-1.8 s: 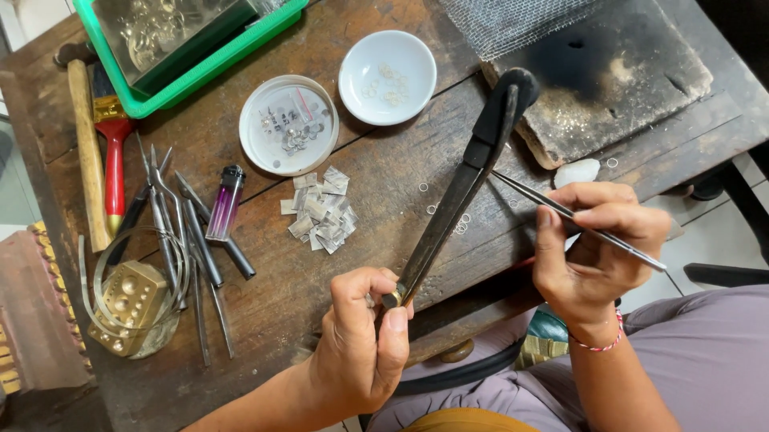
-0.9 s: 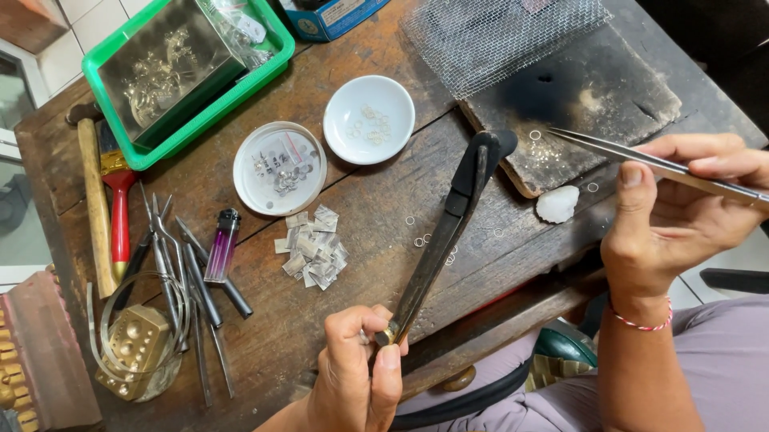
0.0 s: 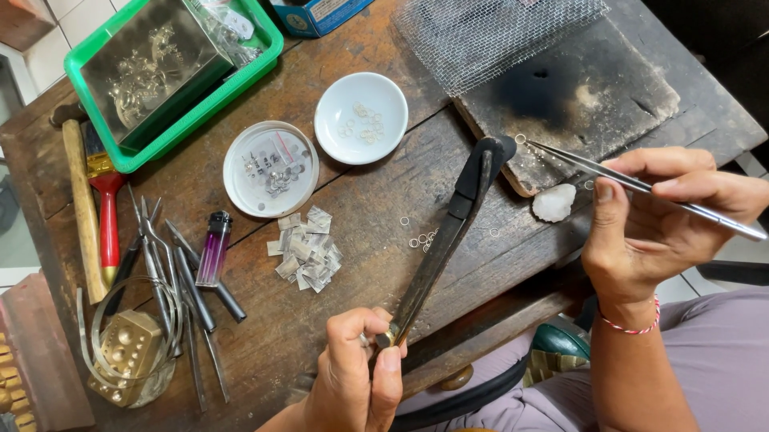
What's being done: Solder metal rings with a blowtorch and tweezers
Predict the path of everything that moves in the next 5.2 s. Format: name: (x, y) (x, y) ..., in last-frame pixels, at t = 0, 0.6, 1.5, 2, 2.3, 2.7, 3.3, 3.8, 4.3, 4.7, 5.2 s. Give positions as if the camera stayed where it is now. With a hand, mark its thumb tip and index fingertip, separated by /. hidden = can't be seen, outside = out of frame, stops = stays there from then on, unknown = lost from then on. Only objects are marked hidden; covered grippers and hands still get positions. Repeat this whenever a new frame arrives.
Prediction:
black blowtorch: (447, 234) (451, 234) (453, 235) (453, 234) (453, 235) (399, 220) (447, 230) (448, 229) (429, 224) (426, 220) (422, 222)
long steel tweezers: (644, 188) (641, 190) (644, 189) (644, 186) (642, 184) (660, 167) (653, 182) (644, 182) (643, 183) (644, 181) (646, 173)
left hand: (391, 357)/(382, 328) (393, 359)/(383, 328) (395, 358)/(387, 329) (395, 358)/(386, 326) (394, 358)/(385, 326) (369, 361)/(354, 332) (389, 357)/(383, 328) (391, 357)/(385, 328) (382, 358)/(375, 327) (379, 357)/(370, 329) (377, 363)/(367, 334)
right hand: (610, 167)/(677, 192) (603, 170)/(668, 192) (606, 173)/(671, 190) (606, 172)/(672, 187) (606, 168)/(674, 185) (626, 152)/(682, 168) (621, 164)/(687, 179) (608, 166)/(676, 180) (606, 166)/(671, 180) (608, 166)/(675, 180) (608, 160)/(677, 170)

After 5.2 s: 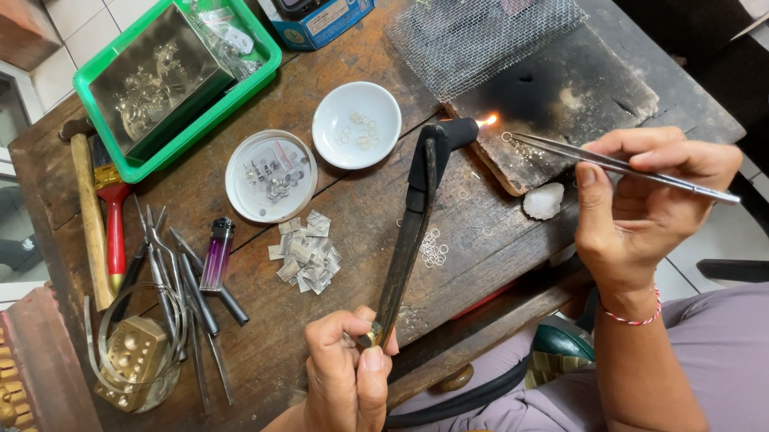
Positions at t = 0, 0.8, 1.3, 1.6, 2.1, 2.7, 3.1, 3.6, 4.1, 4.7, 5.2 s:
black blowtorch: (415, 221) (434, 229) (424, 218) (421, 216) (422, 216) (419, 221) (437, 230) (451, 236) (452, 235) (406, 211) (450, 229)
long steel tweezers: (625, 167) (626, 163) (654, 188) (693, 228) (676, 234) (691, 206) (621, 203) (610, 205) (611, 203) (586, 210) (581, 206)
small silver ring: (506, 137) (512, 131) (535, 140) (573, 171) (566, 178) (567, 158) (526, 140) (523, 141) (525, 141) (517, 135) (507, 136)
left hand: (374, 357)/(364, 330) (382, 357)/(376, 329) (382, 350)/(372, 321) (382, 347)/(372, 320) (385, 346)/(376, 320) (384, 354)/(372, 330) (386, 360)/(376, 330) (391, 362)/(385, 335) (392, 361)/(386, 337) (375, 349)/(364, 321) (391, 359)/(385, 325)
right hand: (589, 156)/(652, 163) (590, 149)/(649, 159) (630, 170)/(691, 196) (646, 204)/(706, 227) (639, 217)/(683, 232) (654, 180)/(712, 212) (589, 184)/(632, 202) (581, 189)/(615, 206) (581, 189)/(612, 205) (575, 197)/(591, 219) (566, 199)/(590, 214)

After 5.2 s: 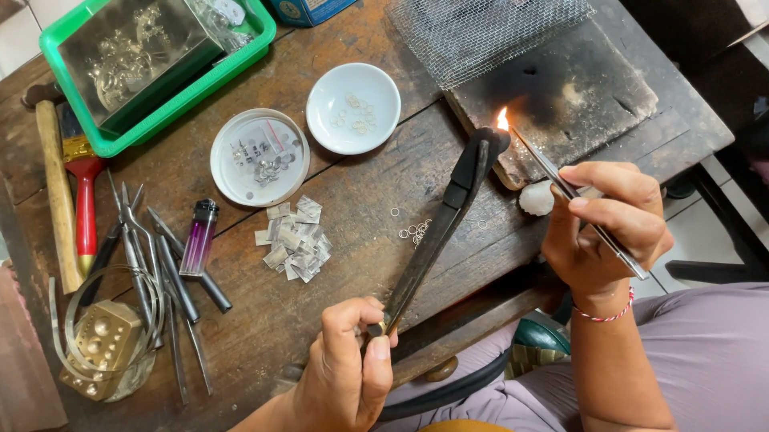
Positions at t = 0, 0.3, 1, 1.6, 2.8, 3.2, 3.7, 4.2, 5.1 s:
black blowtorch: (445, 220) (393, 203) (412, 201) (425, 201) (430, 226) stops
long steel tweezers: (578, 202) (594, 213) (543, 209) (590, 207) (634, 173) (566, 201) (621, 213) (623, 181) (618, 178)
small silver ring: (508, 127) (488, 148) hidden hidden hidden hidden hidden hidden hidden
small silver ring: hidden hidden hidden (483, 153) (523, 126) (520, 120) (513, 134) stops
left hand: (380, 348)/(375, 314) (354, 345)/(338, 313) (356, 340)/(346, 312) (364, 340)/(359, 311) (376, 347)/(367, 326) stops
right hand: (563, 194)/(586, 209) (556, 191)/(593, 210) (519, 199)/(550, 207) (559, 186)/(599, 205) (601, 157)/(649, 170) (567, 196)/(552, 211) (590, 194)/(633, 214) (593, 168)/(639, 180) (589, 166)/(637, 179)

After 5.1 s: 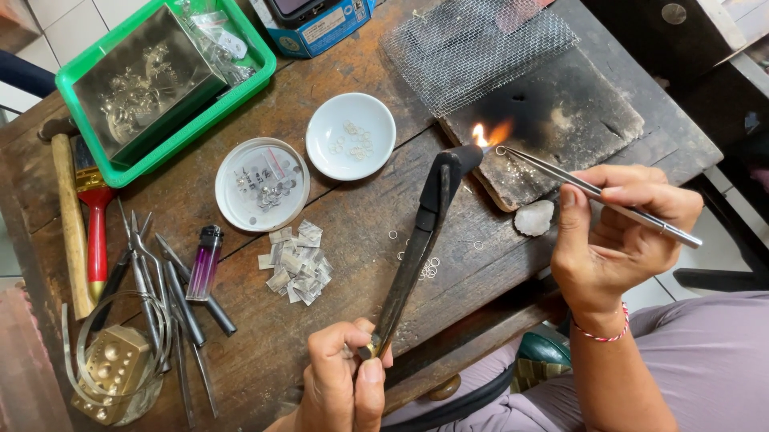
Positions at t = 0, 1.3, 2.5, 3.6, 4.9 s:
black blowtorch: (422, 240) (398, 233) (437, 241) (447, 248) (444, 246)
long steel tweezers: (602, 196) (649, 279) (622, 220) (607, 223) (607, 225)
small silver ring: (500, 150) (569, 202) (532, 158) (523, 159) (522, 160)
left hand: (371, 365)/(365, 343) (376, 362)/(362, 339) (386, 369)/(379, 340) stops
right hand: (574, 184)/(620, 197) (624, 255)/(673, 289) (603, 206)/(649, 226) (587, 210)/(629, 228) (588, 210)/(629, 228)

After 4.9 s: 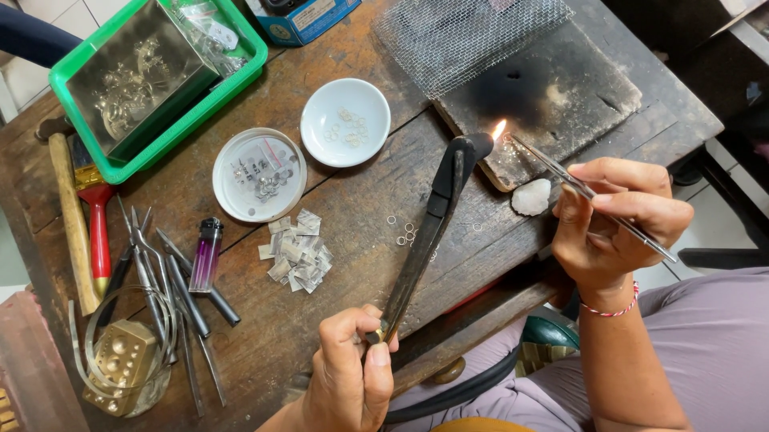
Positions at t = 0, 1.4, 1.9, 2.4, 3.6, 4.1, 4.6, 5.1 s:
black blowtorch: (431, 227) (402, 209) (402, 203) (403, 203) (396, 233) (433, 273) (402, 189) (410, 181)
long steel tweezers: (592, 198) (542, 271) (529, 242) (542, 225) hidden hidden hidden (651, 100)
left hand: (380, 352)/(373, 325) (356, 342)/(347, 318) (354, 341)/(346, 321) (355, 339)/(345, 310) (362, 351)/(346, 332) (374, 345)/(380, 360) (357, 308)/(348, 281) (371, 305)/(356, 286)
right hand: (573, 184)/(614, 200) (494, 252)/(527, 254) (520, 233)/(552, 235) (540, 210)/(563, 219) unknown

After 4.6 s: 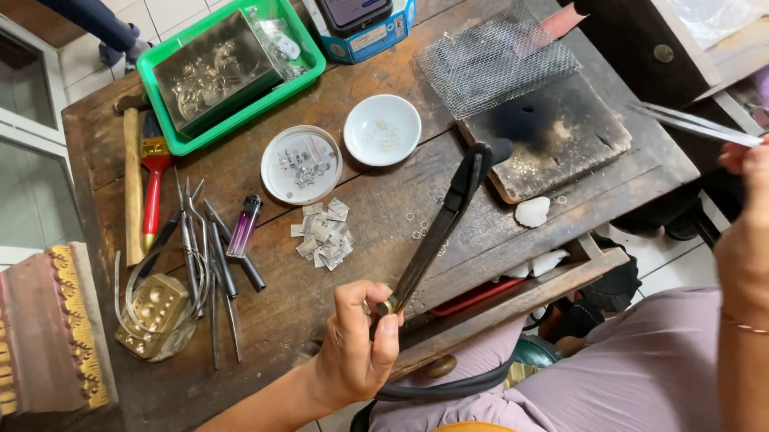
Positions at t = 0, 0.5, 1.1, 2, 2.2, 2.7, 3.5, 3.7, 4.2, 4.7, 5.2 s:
black blowtorch: (441, 224) (451, 218) (471, 237) (657, 251) (624, 213) (583, 172) hidden hidden hidden hidden hidden
long steel tweezers: hidden (662, 177) (586, 139) stops
left hand: (388, 324)/(382, 298) (403, 323)/(390, 304) (425, 348)/(419, 324) (499, 385)/(501, 361) (496, 392)/(498, 366) (461, 374)/(459, 357) (396, 342)/(384, 340) (424, 301)/(401, 269) (403, 269)/(404, 269) (405, 298)/(404, 298) (433, 300)/(441, 295)

